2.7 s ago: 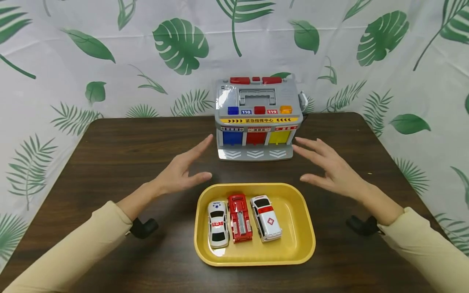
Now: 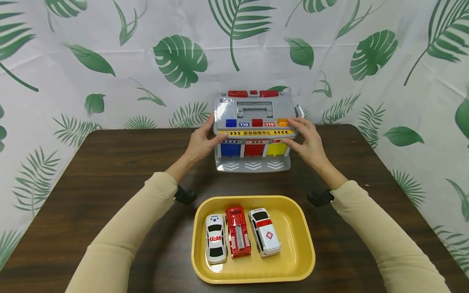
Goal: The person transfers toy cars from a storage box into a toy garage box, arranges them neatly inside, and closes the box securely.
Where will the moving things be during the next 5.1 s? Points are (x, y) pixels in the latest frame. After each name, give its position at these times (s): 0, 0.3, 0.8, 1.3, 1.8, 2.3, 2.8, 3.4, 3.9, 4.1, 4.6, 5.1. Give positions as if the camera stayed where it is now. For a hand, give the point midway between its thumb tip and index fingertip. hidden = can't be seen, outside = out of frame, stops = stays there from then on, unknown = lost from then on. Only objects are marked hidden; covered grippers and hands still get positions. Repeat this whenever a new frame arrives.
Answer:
right hand: (287, 131) (288, 131) (288, 131) (288, 131) (288, 131) (288, 131) (288, 131) (288, 131) (292, 133) (296, 137) (294, 163) (284, 192)

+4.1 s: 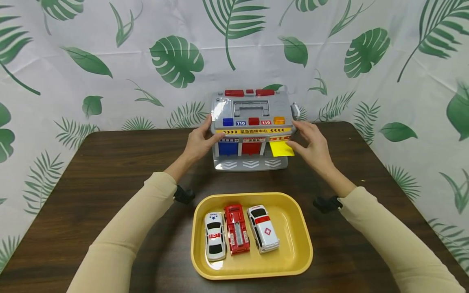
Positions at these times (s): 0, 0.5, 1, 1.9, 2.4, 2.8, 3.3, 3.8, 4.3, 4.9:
right hand: (292, 134) (290, 159) (281, 187) (269, 216) (269, 217) (268, 219) (266, 223) (263, 223) (262, 224) (263, 228)

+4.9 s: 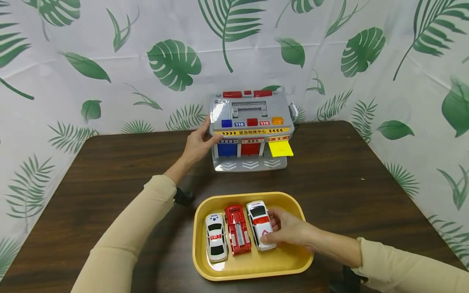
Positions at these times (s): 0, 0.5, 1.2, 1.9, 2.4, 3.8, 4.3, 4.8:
white toy ambulance: (261, 225) (263, 209) (292, 151) (301, 161) (286, 167) (277, 161) stops
right hand: (264, 228) (267, 211) (294, 153) (305, 163) (290, 165) (283, 158) stops

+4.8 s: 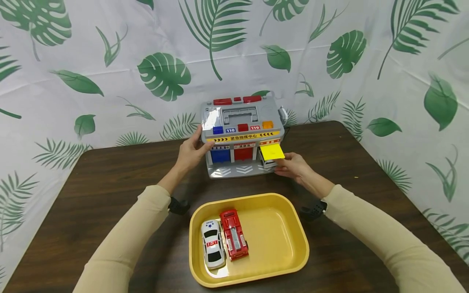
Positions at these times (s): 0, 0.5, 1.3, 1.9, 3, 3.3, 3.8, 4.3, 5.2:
right hand: (278, 158) (280, 154) (284, 148) (281, 149) (275, 150) stops

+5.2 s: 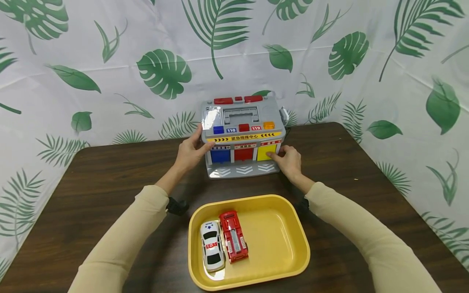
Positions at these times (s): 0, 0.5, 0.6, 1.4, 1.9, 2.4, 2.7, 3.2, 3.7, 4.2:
right hand: (275, 154) (275, 153) (275, 153) (275, 153) (284, 144) (273, 132) (257, 137) (249, 138) stops

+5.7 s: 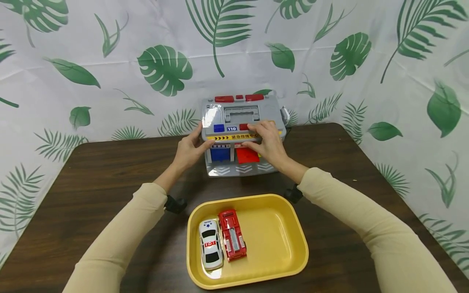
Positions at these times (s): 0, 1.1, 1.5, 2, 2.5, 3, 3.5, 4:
right hand: (247, 136) (254, 172) (243, 215) (239, 227) (236, 228) stops

